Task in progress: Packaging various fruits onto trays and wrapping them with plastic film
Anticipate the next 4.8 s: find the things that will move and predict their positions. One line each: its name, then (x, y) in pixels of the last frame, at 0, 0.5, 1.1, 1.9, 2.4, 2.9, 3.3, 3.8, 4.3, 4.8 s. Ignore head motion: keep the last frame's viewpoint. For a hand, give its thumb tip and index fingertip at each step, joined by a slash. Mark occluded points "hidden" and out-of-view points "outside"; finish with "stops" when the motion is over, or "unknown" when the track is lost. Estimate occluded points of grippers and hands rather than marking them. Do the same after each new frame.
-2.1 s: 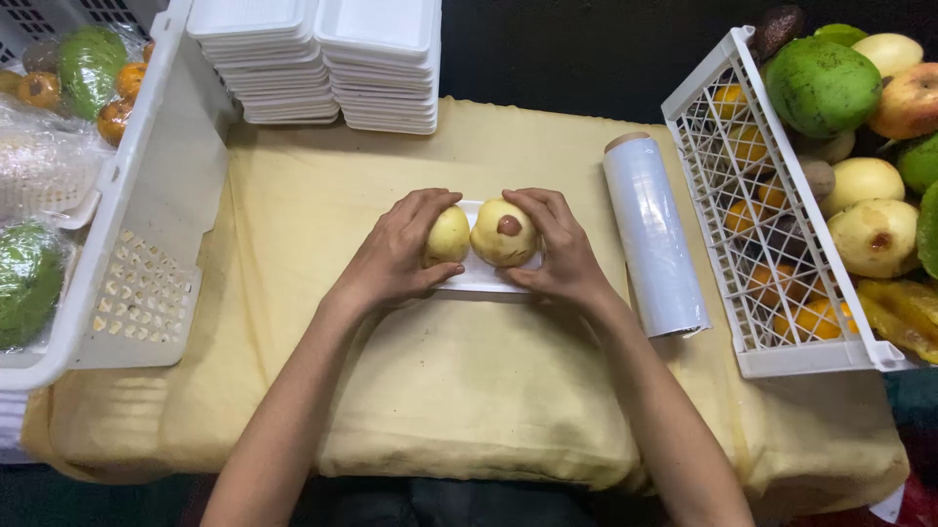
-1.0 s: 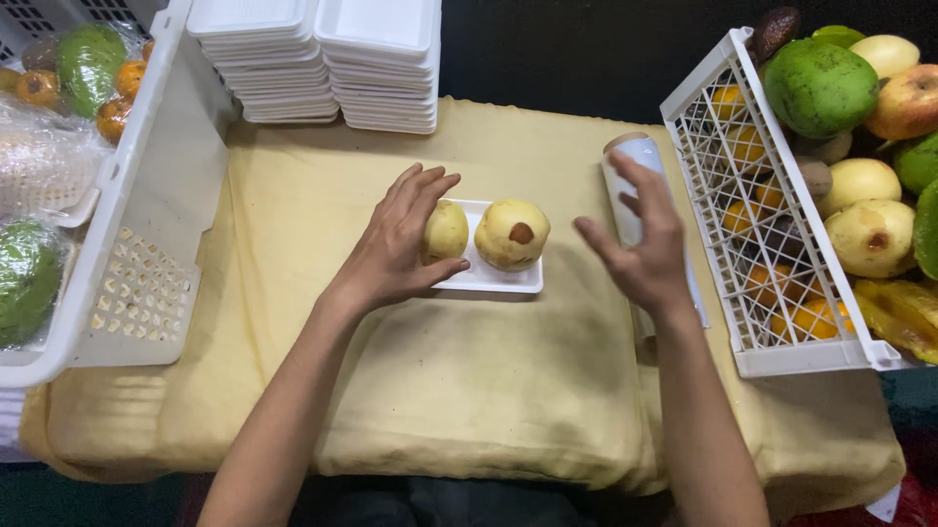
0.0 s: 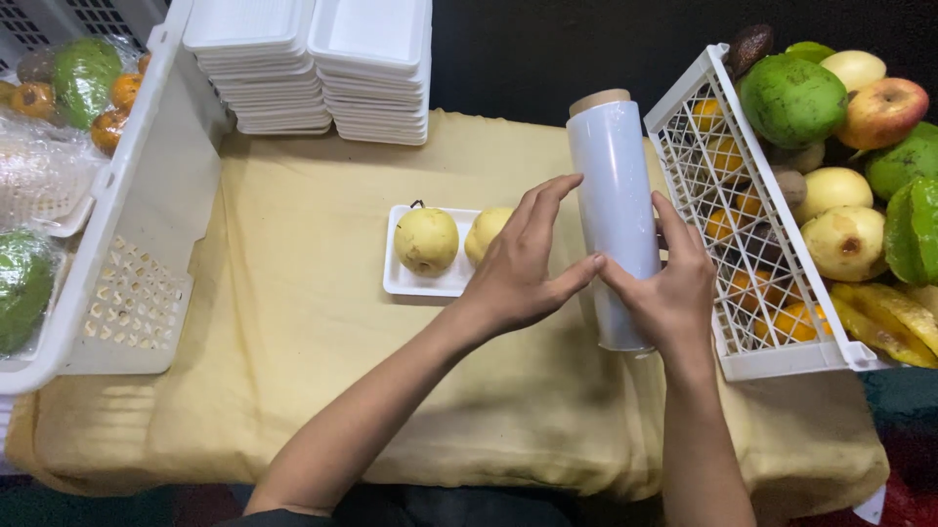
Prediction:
roll of plastic film: (617, 222) (594, 194) (595, 168) (597, 173) (600, 191) (636, 166) (644, 168) (608, 190) (602, 208) (588, 220)
left hand: (600, 260)/(580, 173) (593, 235)/(542, 125) (548, 193)/(542, 194) (537, 182)/(531, 193) (514, 185)/(514, 193) (553, 255)/(539, 258) (553, 265)/(542, 269) (550, 202)/(549, 181) (518, 205)/(523, 154) (529, 141)/(553, 152)
right hand: (601, 261)/(661, 192) (623, 219)/(621, 163) (608, 203)/(639, 150) (592, 215)/(654, 151) (588, 214)/(660, 136) (620, 191)/(705, 112) (620, 192)/(713, 117) (594, 216)/(673, 120) (584, 221)/(657, 125) (564, 245)/(617, 137)

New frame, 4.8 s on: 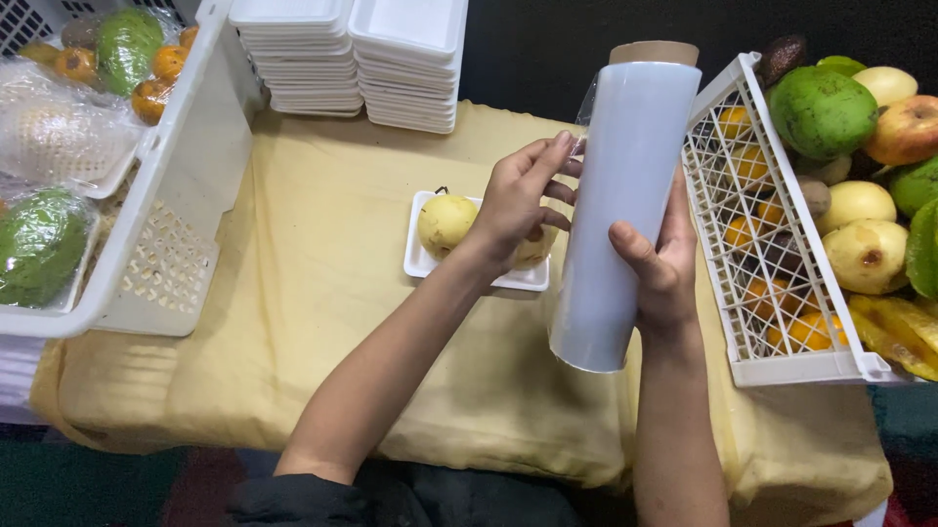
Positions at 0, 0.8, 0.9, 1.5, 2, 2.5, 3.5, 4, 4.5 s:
roll of plastic film: (623, 209) (632, 231) (646, 234) (633, 220) (626, 224) (619, 230) (618, 230) (615, 227) (610, 229)
left hand: (564, 134)/(584, 148) (486, 109)/(462, 118) (489, 126)/(484, 98) (552, 179)/(545, 190) (506, 181)/(531, 146) (472, 178)/(508, 176) (412, 173)/(442, 166) (388, 183)/(421, 177) (377, 191)/(409, 183)
right hand: (597, 232)/(654, 133) (637, 244)/(654, 173) (649, 244)/(665, 176) (620, 240)/(664, 163) (617, 248)/(667, 158) (627, 243)/(655, 174) (607, 241)/(651, 170) (606, 233)/(657, 161) (622, 212)/(642, 167)

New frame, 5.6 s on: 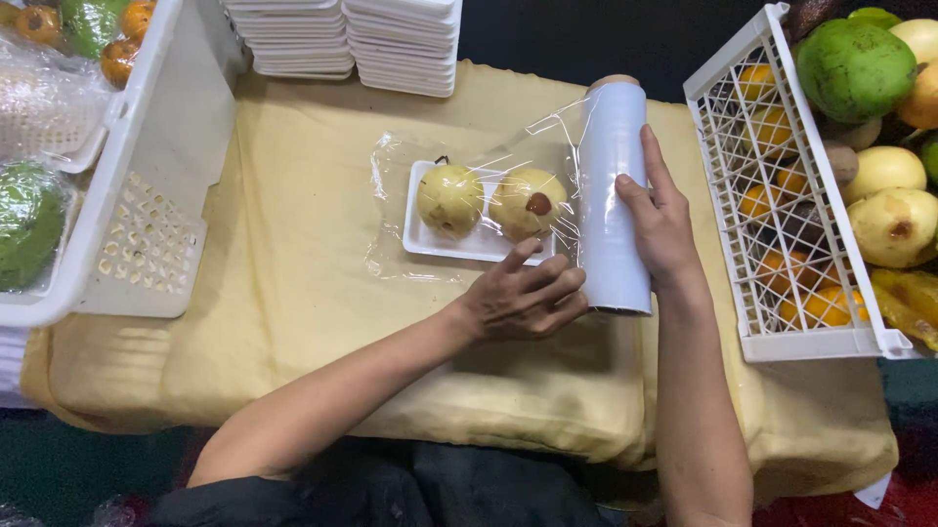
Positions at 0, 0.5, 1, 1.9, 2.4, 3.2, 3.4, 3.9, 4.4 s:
roll of plastic film: (616, 198) (617, 201) (613, 199) (604, 193) (609, 193) (630, 187) (625, 184) (639, 191) (646, 203)
left hand: (586, 292)/(569, 299) (575, 304)/(565, 309) (555, 292)/(547, 300) (558, 315)/(543, 295) (547, 303)/(523, 294) (403, 179)/(379, 154) (420, 168)/(398, 185) (357, 122)/(367, 137) (336, 116)/(345, 135)
right hand: (630, 180)/(648, 132) (631, 180)/(650, 134) (631, 174)/(650, 129) (619, 174)/(642, 127) (627, 170)/(648, 126) (646, 168)/(675, 117) (642, 168)/(669, 117) (640, 171)/(686, 121) (641, 177)/(690, 130)

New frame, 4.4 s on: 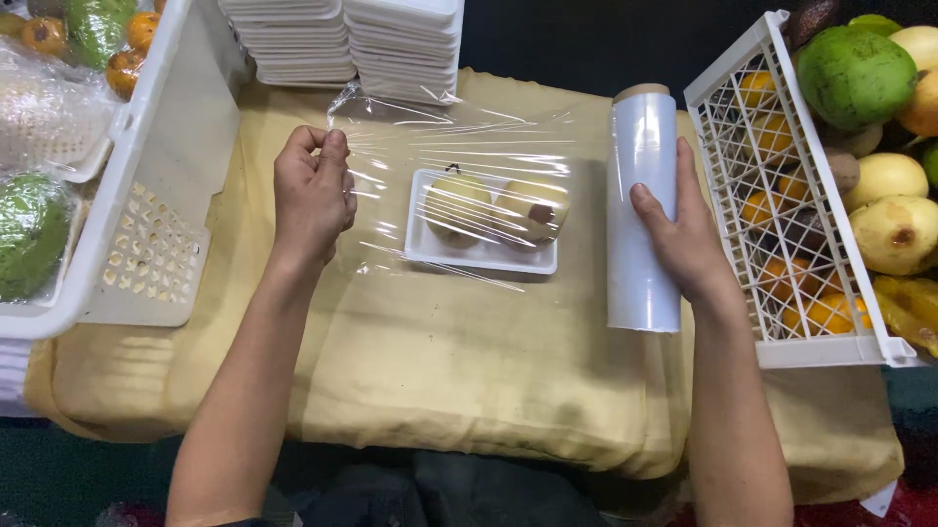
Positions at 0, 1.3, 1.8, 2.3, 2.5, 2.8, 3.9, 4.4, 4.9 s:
roll of plastic film: (643, 209) (634, 220) (629, 220) (619, 216) (619, 216) (619, 216) (619, 216) (619, 216) (634, 224)
white foam tray: (482, 221) (482, 221) (482, 221) (482, 222) (484, 222) (485, 220) (502, 212) (486, 216) (497, 216)
yellow pear with stem: (457, 206) (457, 206) (457, 206) (454, 206) (455, 207) (455, 207) (481, 201) (461, 206) (474, 206)
left hand: (333, 128)/(342, 146) (344, 176)/(331, 187) (356, 179)/(356, 184) (460, 207)/(418, 177) (460, 211)/(412, 180) (451, 209)/(418, 175) (510, 194)/(458, 146) (469, 189)/(441, 172) (478, 187)/(445, 169)
right hand: (637, 184)/(686, 137) (636, 199)/(641, 166) (624, 205)/(630, 162) (537, 207)/(562, 177) (551, 205)/(564, 183) (558, 206)/(567, 183) (576, 203)/(581, 178) (604, 211)/(632, 167) (642, 219)/(668, 189)

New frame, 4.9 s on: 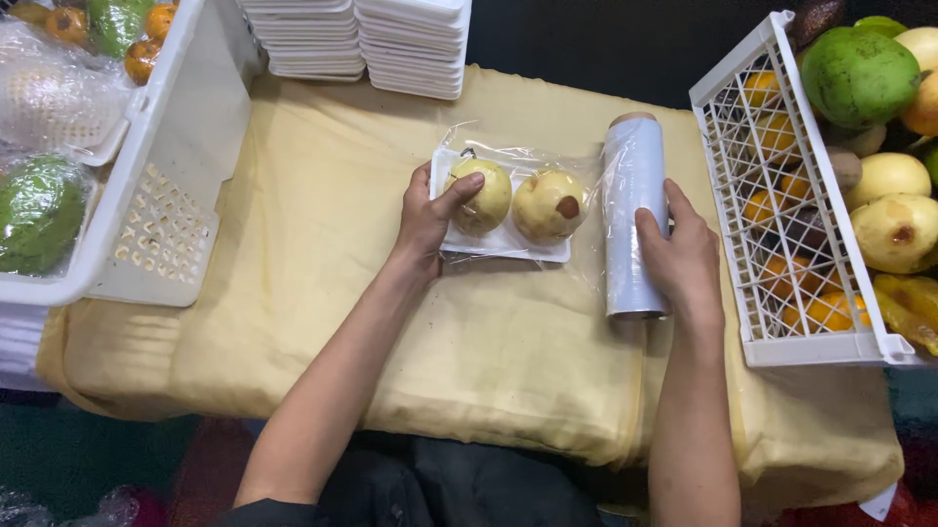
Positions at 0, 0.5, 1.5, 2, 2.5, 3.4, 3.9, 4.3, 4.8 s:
roll of plastic film: (636, 217) (632, 218) (645, 213) (643, 209) (644, 201) (608, 212) (614, 199) (573, 218) (566, 215)
white foam tray: (501, 206) (501, 210) (507, 215) (503, 215) (486, 201) (463, 210) (467, 207) (466, 212) (462, 225)
yellow pear with stem: (478, 195) (481, 198) (490, 205) (479, 205) (457, 189) (424, 200) (425, 195) (424, 198) (422, 212)
yellow pear with brown spot: (548, 205) (550, 207) (558, 212) (553, 210) (540, 197) (513, 199) (518, 191) (516, 201) (509, 211)
left hand: (483, 174)/(451, 159) (500, 184)/(451, 165) (524, 198)/(465, 167) (499, 192)/(447, 174) (475, 174)/(433, 160) (426, 180)/(410, 172) (427, 175)/(419, 165) (422, 184)/(426, 175) (418, 201)/(434, 192)
right hand: (643, 212)/(670, 183) (641, 214)/(668, 183) (654, 209)/(686, 172) (653, 209)/(682, 170) (655, 196)/(684, 159) (624, 207)/(635, 173) (624, 199)/(641, 162) (583, 213)/(594, 181) (567, 212)/(589, 169)

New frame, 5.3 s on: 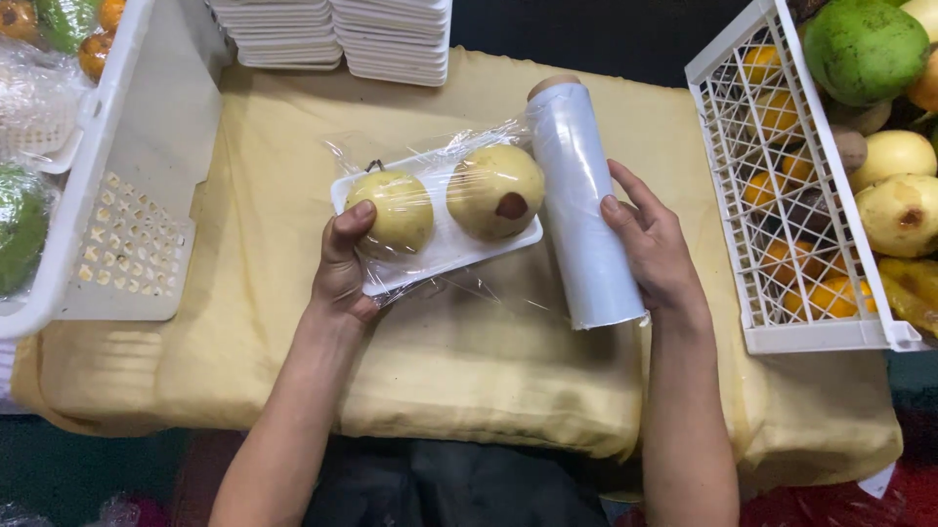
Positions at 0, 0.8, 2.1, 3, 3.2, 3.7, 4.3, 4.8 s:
roll of plastic film: (583, 205) (614, 193) (604, 191) (601, 189) (603, 191) (605, 198) stops
yellow pear with stem: (388, 214) (405, 203) (403, 205) (403, 205) (403, 205) (403, 205) (403, 209) (411, 205)
left hand: (386, 203)/(405, 179) (404, 191)/(406, 182) (564, 293)/(562, 288) (533, 280)/(537, 280) (541, 275)/(543, 272) (389, 200)/(350, 182) (430, 204)/(351, 184) (439, 195)/(358, 175)
right hand: (607, 198)/(610, 167) (612, 195)/(645, 149) (608, 188)/(637, 152) (595, 194)/(634, 149) (601, 194)/(639, 152) (594, 200)/(636, 152) (593, 202)/(632, 154) (599, 204)/(639, 158)

